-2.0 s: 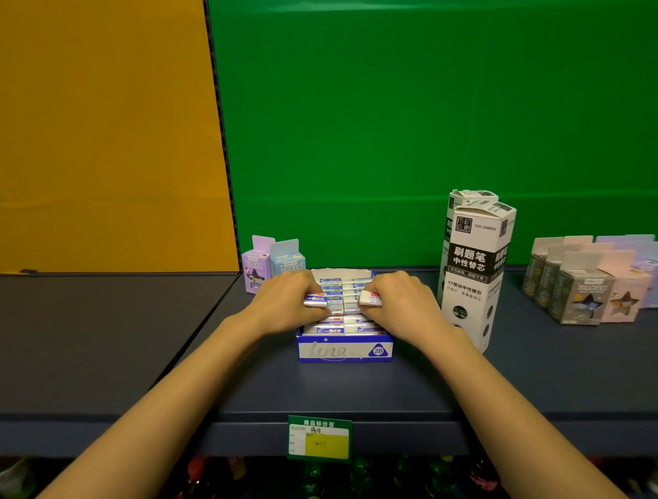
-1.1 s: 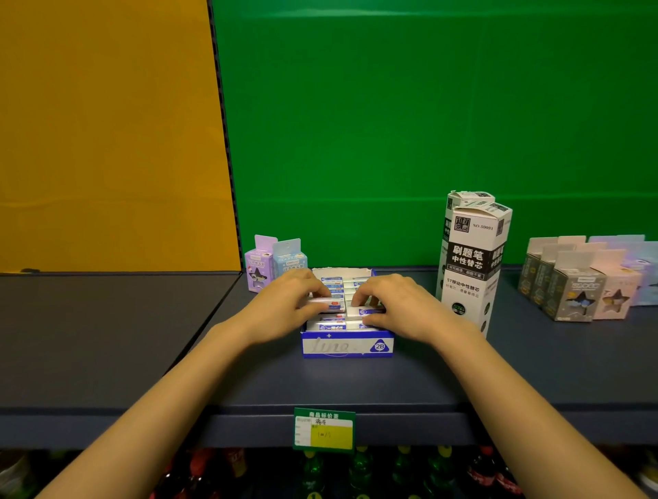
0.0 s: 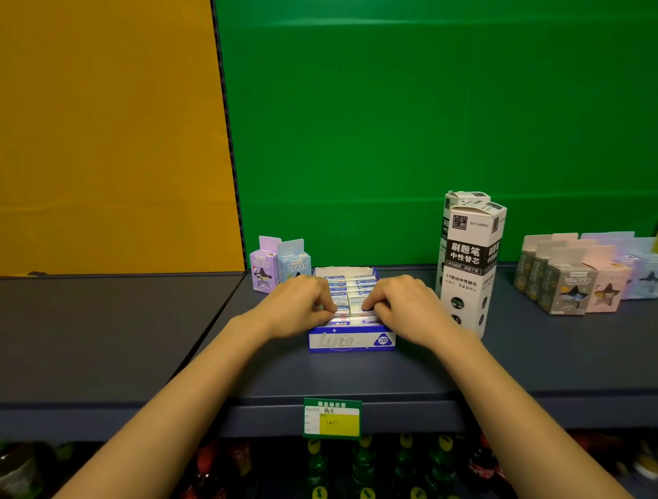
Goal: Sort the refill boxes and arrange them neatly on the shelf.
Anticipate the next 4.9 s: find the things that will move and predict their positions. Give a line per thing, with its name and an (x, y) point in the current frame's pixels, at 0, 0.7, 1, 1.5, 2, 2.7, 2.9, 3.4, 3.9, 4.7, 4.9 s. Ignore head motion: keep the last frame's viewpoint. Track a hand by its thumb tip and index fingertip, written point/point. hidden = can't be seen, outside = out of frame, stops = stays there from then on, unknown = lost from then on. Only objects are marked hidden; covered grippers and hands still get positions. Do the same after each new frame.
tall white pen refill box: (471, 271) (464, 276) (549, 264) outside outside outside outside outside outside outside outside
tall white pen refill box: (447, 242) (447, 242) (447, 242) (497, 232) outside outside outside outside outside outside outside
left hand: (335, 310)/(336, 312) (403, 283)/(403, 258) (455, 276)/(411, 237) (520, 248)/(485, 232) outside outside outside outside outside outside outside
right hand: (375, 297)/(360, 303) (434, 304)/(468, 277) (509, 288)/(536, 265) outside outside outside outside outside outside outside outside

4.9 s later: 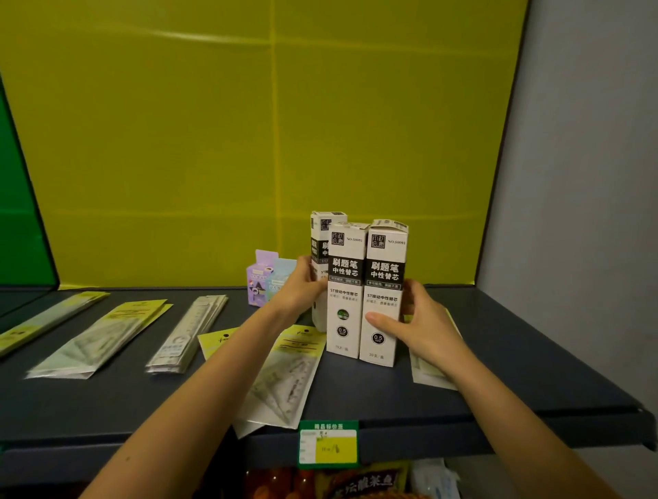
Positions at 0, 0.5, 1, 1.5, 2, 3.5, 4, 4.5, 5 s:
yellow-topped triangle ruler packs: (276, 376) (276, 376) (278, 363) (256, 374) (244, 382) outside (85, 321) (102, 346) (119, 345)
yellow-topped triangle ruler packs: (432, 358) (432, 358) (434, 345) (439, 344) (448, 337) (121, 316) (119, 309) (114, 327) (120, 334)
left hand: (334, 278)/(324, 260) (311, 279)/(299, 256) (310, 361)/(242, 344) (281, 376)/(222, 339) (276, 381)/(235, 345) outside (88, 315)/(92, 316) (85, 305)/(107, 304) (103, 294)/(104, 299)
right hand: (365, 314)/(389, 281) (400, 334)/(411, 278) (408, 344)/(452, 325) (415, 357)/(451, 327) (429, 350)/(456, 327) (136, 322)/(143, 304) (127, 312)/(137, 300) (118, 326)/(134, 316) (123, 299)/(152, 300)

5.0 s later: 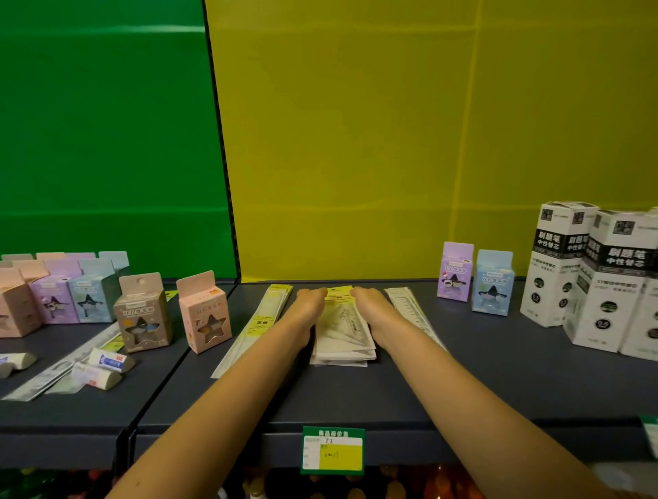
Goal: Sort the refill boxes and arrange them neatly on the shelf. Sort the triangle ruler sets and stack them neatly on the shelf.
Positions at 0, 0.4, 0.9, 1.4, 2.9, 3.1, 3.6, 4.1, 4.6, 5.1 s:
purple pencil sharpener box: (454, 273) (454, 273) (454, 273) (454, 273) outside outside outside (30, 304) (32, 303) (20, 304)
blue pencil sharpener box: (492, 283) (492, 283) (492, 283) (488, 284) (113, 319) (31, 323) (45, 292) (63, 300) stops
left hand: (326, 285)/(309, 290) (328, 294)/(321, 300) (352, 263)/(354, 253) (454, 278)/(425, 244) outside outside outside (15, 307)/(19, 273) (22, 298)/(28, 261) outside
right hand: (355, 290)/(363, 292) (352, 285)/(343, 299) (429, 269)/(426, 244) (487, 286)/(491, 239) (91, 330)/(109, 268) outside/(29, 272) (25, 292)/(46, 254) (48, 297)/(65, 266) (56, 298)/(72, 269) (20, 281)/(35, 255)

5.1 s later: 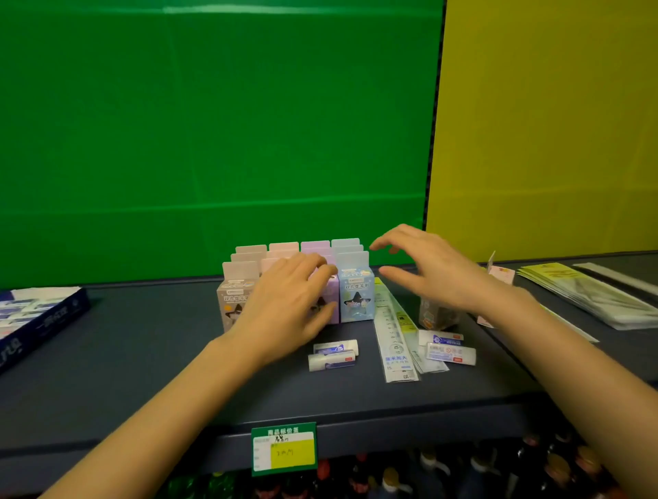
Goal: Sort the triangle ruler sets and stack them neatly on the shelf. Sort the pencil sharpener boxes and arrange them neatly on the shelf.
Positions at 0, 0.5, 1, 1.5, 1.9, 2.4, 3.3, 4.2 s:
pair of white sleeved erasers: (333, 355) (339, 350) (330, 333) (100, 379) outside outside outside outside
pair of white sleeved erasers: (446, 348) (443, 347) (456, 330) (312, 322) (106, 361) outside (22, 341) (1, 331)
left hand: (333, 305)/(328, 278) (353, 361)/(336, 347) (345, 340)/(330, 335) (121, 390)/(105, 402) outside outside outside outside
right hand: (375, 266)/(366, 241) (443, 356)/(423, 322) (452, 339)/(458, 334) (292, 339)/(306, 332) (44, 389)/(67, 390) outside outside outside

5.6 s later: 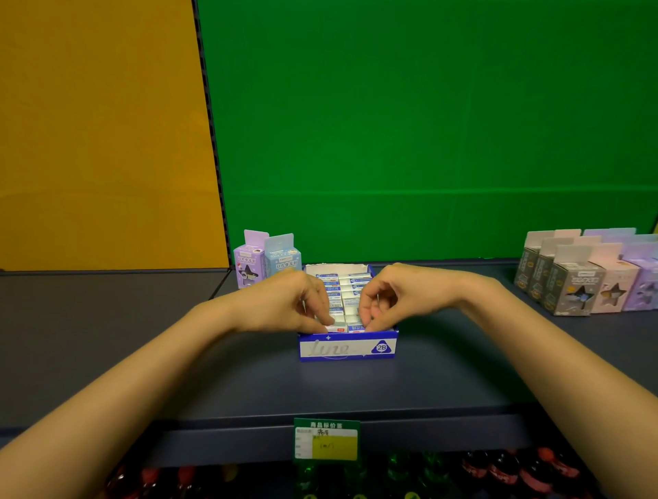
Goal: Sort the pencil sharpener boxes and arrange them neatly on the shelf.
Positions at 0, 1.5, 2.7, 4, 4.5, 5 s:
purple pencil sharpener box: (250, 261) (254, 264) (643, 311) outside stops
blue pencil sharpener box: (283, 260) (285, 269) outside outside outside outside
left hand: (326, 326)/(334, 320) (258, 280)/(262, 253) (651, 327)/(640, 287) outside outside/(653, 264) outside
right hand: (365, 331)/(363, 324) (286, 279)/(283, 252) outside outside outside outside

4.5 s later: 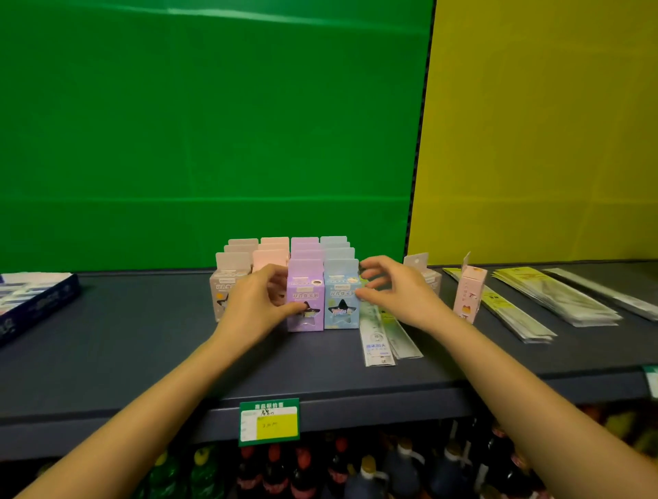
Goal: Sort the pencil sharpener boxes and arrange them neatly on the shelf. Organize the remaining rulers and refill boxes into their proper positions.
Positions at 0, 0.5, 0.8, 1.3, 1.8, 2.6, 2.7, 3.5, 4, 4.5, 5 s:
straight ruler in white sleeve: (374, 331) (374, 331) (380, 322) (391, 318) (376, 311) (381, 260) (396, 250) (539, 257) (586, 263) (650, 265) (632, 287)
straight ruler in yellow-labelled sleeve: (397, 331) (397, 331) (408, 322) (412, 325) (401, 320) (422, 267) (457, 250) (522, 299) (510, 312) stops
left hand: (308, 303)/(293, 270) (390, 338)/(347, 337) (388, 345)/(357, 333) (392, 346)/(371, 343) (377, 327)/(366, 331) (374, 287)/(390, 291) (388, 278)/(406, 292) (545, 291)/(555, 298) (600, 295)/(597, 302) outside/(649, 285) (654, 297)/(626, 305)
right hand: (352, 288)/(356, 260) (380, 333)/(398, 319) (394, 337)/(411, 335) (399, 344)/(403, 322) (387, 334)/(413, 316) (444, 288)/(438, 293) (485, 276)/(467, 287) (530, 312)/(564, 323) (581, 301)/(580, 312) outside outside

